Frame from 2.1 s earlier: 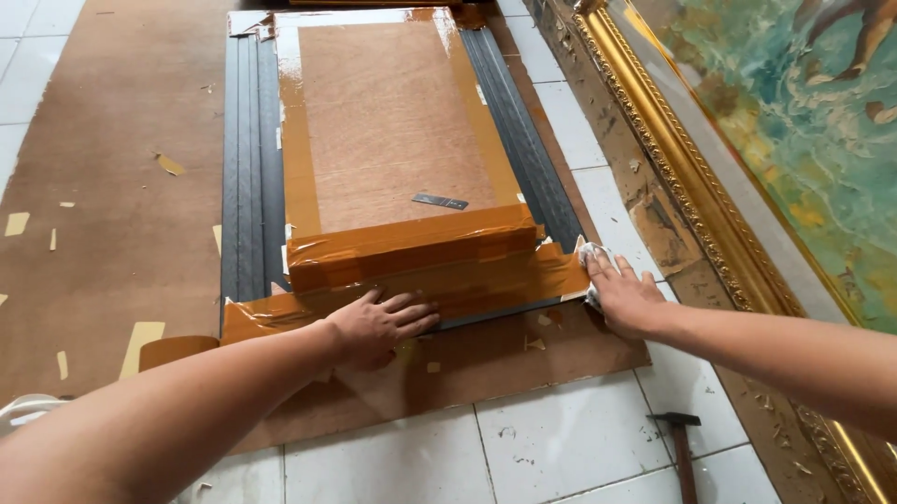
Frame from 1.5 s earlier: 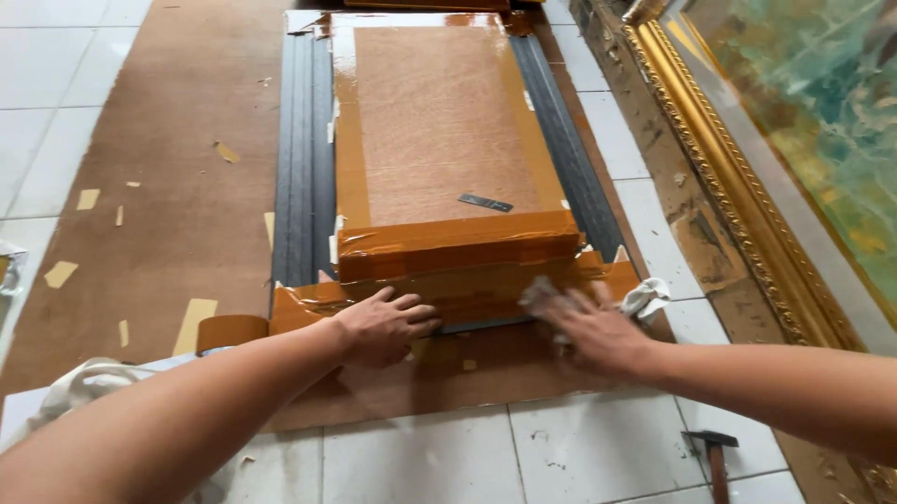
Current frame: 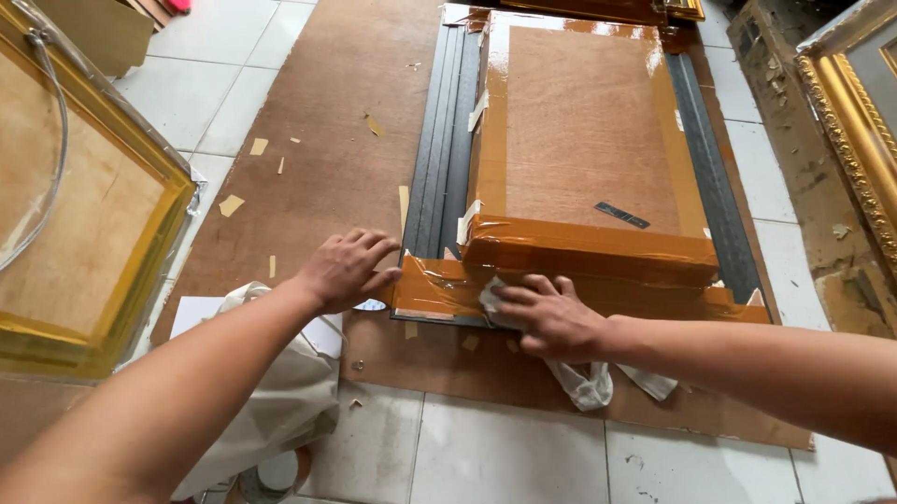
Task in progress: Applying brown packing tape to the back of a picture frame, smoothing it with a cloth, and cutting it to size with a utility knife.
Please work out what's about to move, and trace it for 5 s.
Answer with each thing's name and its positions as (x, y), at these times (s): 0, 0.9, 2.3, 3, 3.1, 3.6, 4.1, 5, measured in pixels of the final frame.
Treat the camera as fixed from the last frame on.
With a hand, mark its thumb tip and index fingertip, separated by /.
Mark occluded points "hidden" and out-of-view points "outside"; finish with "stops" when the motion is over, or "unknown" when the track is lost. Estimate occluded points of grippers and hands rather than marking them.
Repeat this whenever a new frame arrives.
white cloth rag: (568, 361) (544, 359) (478, 341) (463, 346) (465, 344) (684, 354) (704, 370) (703, 379)
left hand: (398, 270)/(398, 247) (461, 260)/(450, 263) (384, 278)/(370, 261) (391, 278)/(382, 266) (392, 281)/(400, 255) (522, 338)/(557, 315) (556, 344)/(592, 318) (488, 329)/(503, 309)
right hand: (526, 341)/(491, 309) (545, 357)/(502, 336) (443, 335)/(421, 291) (435, 335)/(413, 288) (465, 343)/(440, 297) (718, 381)/(713, 321) (740, 386)/(758, 334) (618, 216)/(618, 204)

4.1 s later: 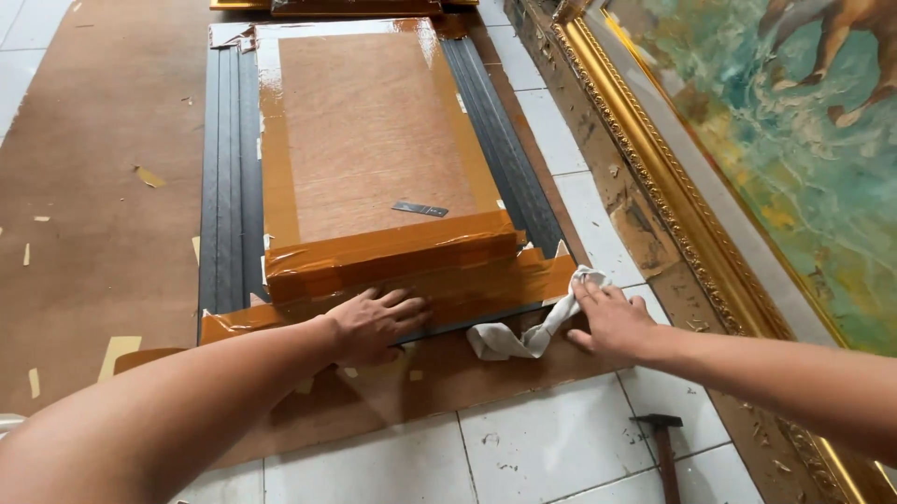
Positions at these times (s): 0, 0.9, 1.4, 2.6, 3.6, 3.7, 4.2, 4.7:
brown packing tape roll: (147, 358) (147, 358) (147, 358) (142, 380) (190, 352) (251, 323) (422, 251) (473, 265)
white cloth rag: (540, 329) (527, 353) stops
utility knife blade: (419, 209) (408, 206) (373, 190) hidden (376, 258) (398, 231) (414, 217) (414, 217)
left hand: (395, 356)/(424, 317) (317, 367)/(332, 340) (101, 340)/(107, 355) (148, 357)/(147, 364) (215, 362)/(188, 352) (254, 330)/(233, 325) (426, 260)/(410, 258) (489, 294)/(465, 258)
right hand: (568, 334)/(573, 282) (419, 212)/(418, 200) (376, 207)/(389, 204) (212, 355)/(232, 368) (382, 268)/(379, 263) (401, 236)/(398, 229) (440, 202)/(435, 223) (513, 251)/(511, 251)

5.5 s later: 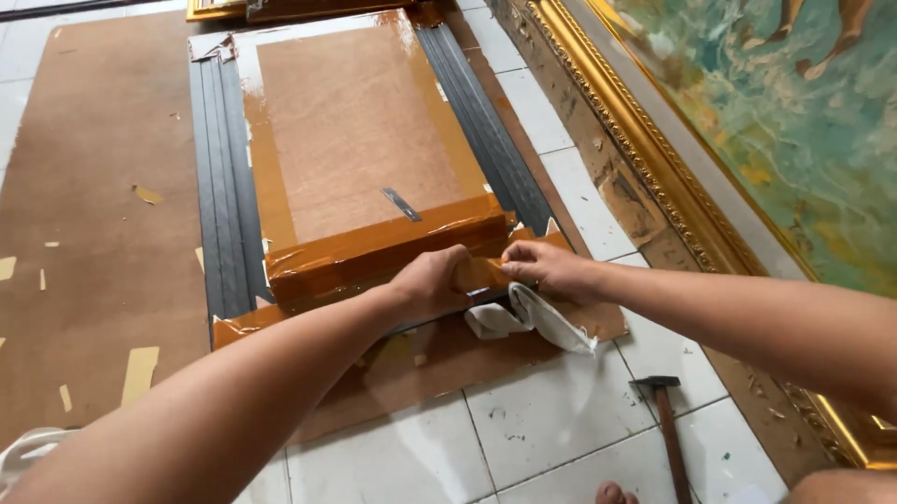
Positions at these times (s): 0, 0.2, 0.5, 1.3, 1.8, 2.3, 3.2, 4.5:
brown packing tape roll: (471, 277) (474, 282) (479, 245) (343, 325) (325, 325) stops
left hand: (473, 303)/(468, 266) (474, 313)/(472, 278) (477, 286)/(468, 240) (349, 350)/(343, 310) (343, 331)/(334, 303) (350, 342)/(341, 312) stops
right hand: (504, 269)/(503, 265) (510, 270)/(507, 269) (513, 210)/(516, 211) (599, 235)/(598, 238) (582, 251)/(581, 253) (577, 250)/(592, 235) (576, 251)/(594, 240) (583, 257)/(592, 255)

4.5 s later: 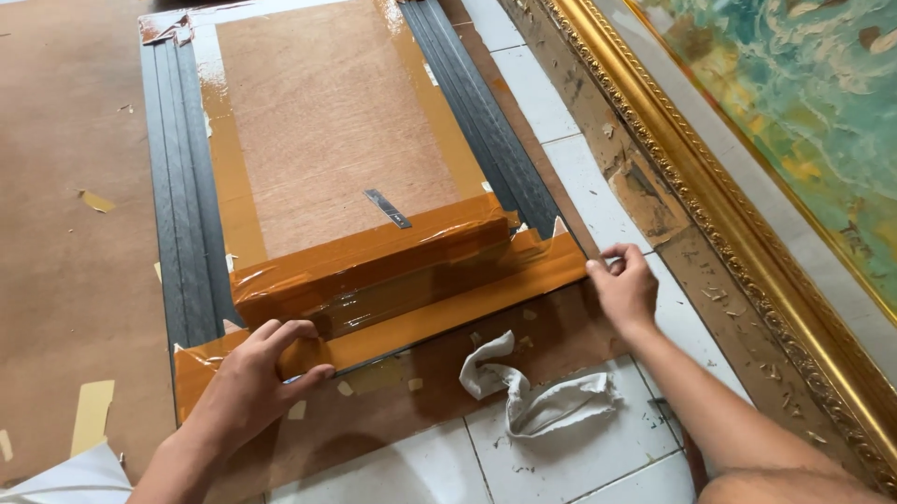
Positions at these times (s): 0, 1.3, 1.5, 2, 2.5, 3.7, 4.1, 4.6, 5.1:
brown packing tape roll: (301, 358) (336, 346) (338, 343) (336, 344) (333, 345) (330, 343) (329, 342) (331, 340) (259, 379)
white cloth rag: (530, 392) (556, 352) (511, 346) (572, 365) (572, 370) (575, 375) (588, 366) (579, 340) (543, 281)
left hand: (329, 373)/(317, 337) (353, 366)/(331, 343) (352, 366)/(328, 343) (352, 365)/(327, 343) (351, 367)/(324, 345) (352, 362)/(324, 340) (347, 363)/(324, 338) (348, 363)/(326, 340) (262, 411)/(263, 361)
right hand: (593, 263)/(602, 260) (577, 317)/(543, 271) (531, 336)/(477, 299) (599, 318)/(566, 273) (594, 324)/(558, 280) (588, 321)/(565, 257) (617, 314)/(595, 266) (590, 319)/(555, 282) (559, 324)/(532, 282)

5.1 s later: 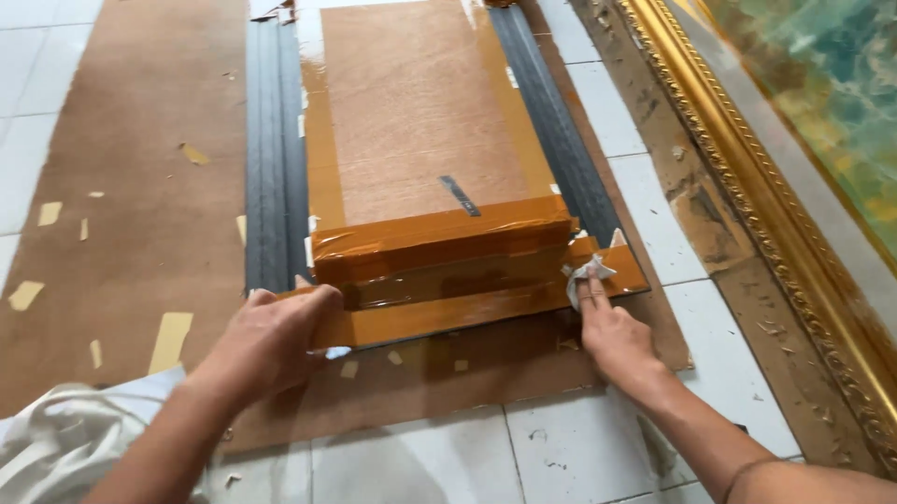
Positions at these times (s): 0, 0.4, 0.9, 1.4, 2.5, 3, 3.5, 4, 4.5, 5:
brown packing tape roll: (324, 328) (154, 377) (168, 370) (173, 368) (169, 370) (171, 370) (179, 369) (183, 374) (164, 375) (164, 375)
white cloth rag: (589, 287) (591, 282) (587, 280) (587, 280) (585, 279) (586, 278) (538, 292) (325, 334) (545, 353) (542, 364)
left hand: (322, 358)/(330, 312) (177, 370)/(155, 341) (195, 363)/(181, 348) (202, 362)/(188, 347) (186, 357)/(174, 359) (189, 357)/(178, 353) (198, 355)/(186, 352) (204, 361)/(191, 354) (349, 380)/(342, 326) (358, 383)/(343, 328)
right hand: (603, 328)/(581, 284) (614, 326)/(584, 278) (609, 323)/(582, 277) (604, 322)/(581, 275) (604, 323)/(581, 275) (602, 323)/(581, 275) (559, 338)/(529, 291) (363, 376)/(324, 342) (573, 349)/(544, 310) (539, 319)/(500, 316)

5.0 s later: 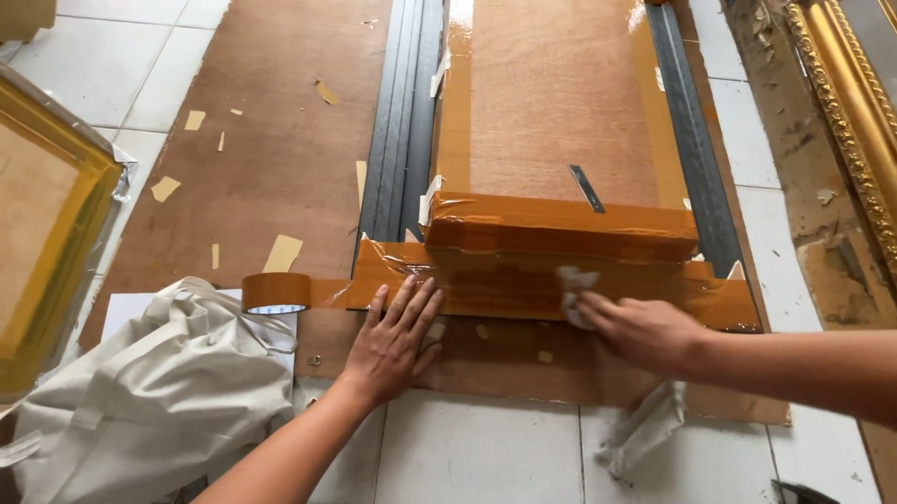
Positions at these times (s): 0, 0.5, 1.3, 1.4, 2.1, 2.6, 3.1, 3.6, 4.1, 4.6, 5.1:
white cloth rag: (624, 378) (494, 349) (462, 346) (467, 351) (474, 355) (462, 350) (455, 348) (612, 363) (652, 399) stops
left hand: (440, 348)/(442, 291) (413, 357)/(397, 303) (399, 372)/(367, 320) (399, 371)/(364, 320) (397, 374)/(370, 327) (398, 373)/(368, 323) (398, 372)/(369, 325) (468, 352)/(453, 295) (478, 356)/(477, 306) (449, 363)/(443, 311) (433, 372)/(418, 317)
right hand: (630, 332)/(589, 319) (450, 305)/(408, 288) (405, 298)/(354, 286) (399, 303)/(354, 287) (449, 316)/(400, 313) (387, 302)/(355, 295) (418, 291)/(380, 273) (651, 343)/(633, 310) (622, 254)/(639, 251) (573, 197)/(582, 185) (395, 222)/(379, 237)

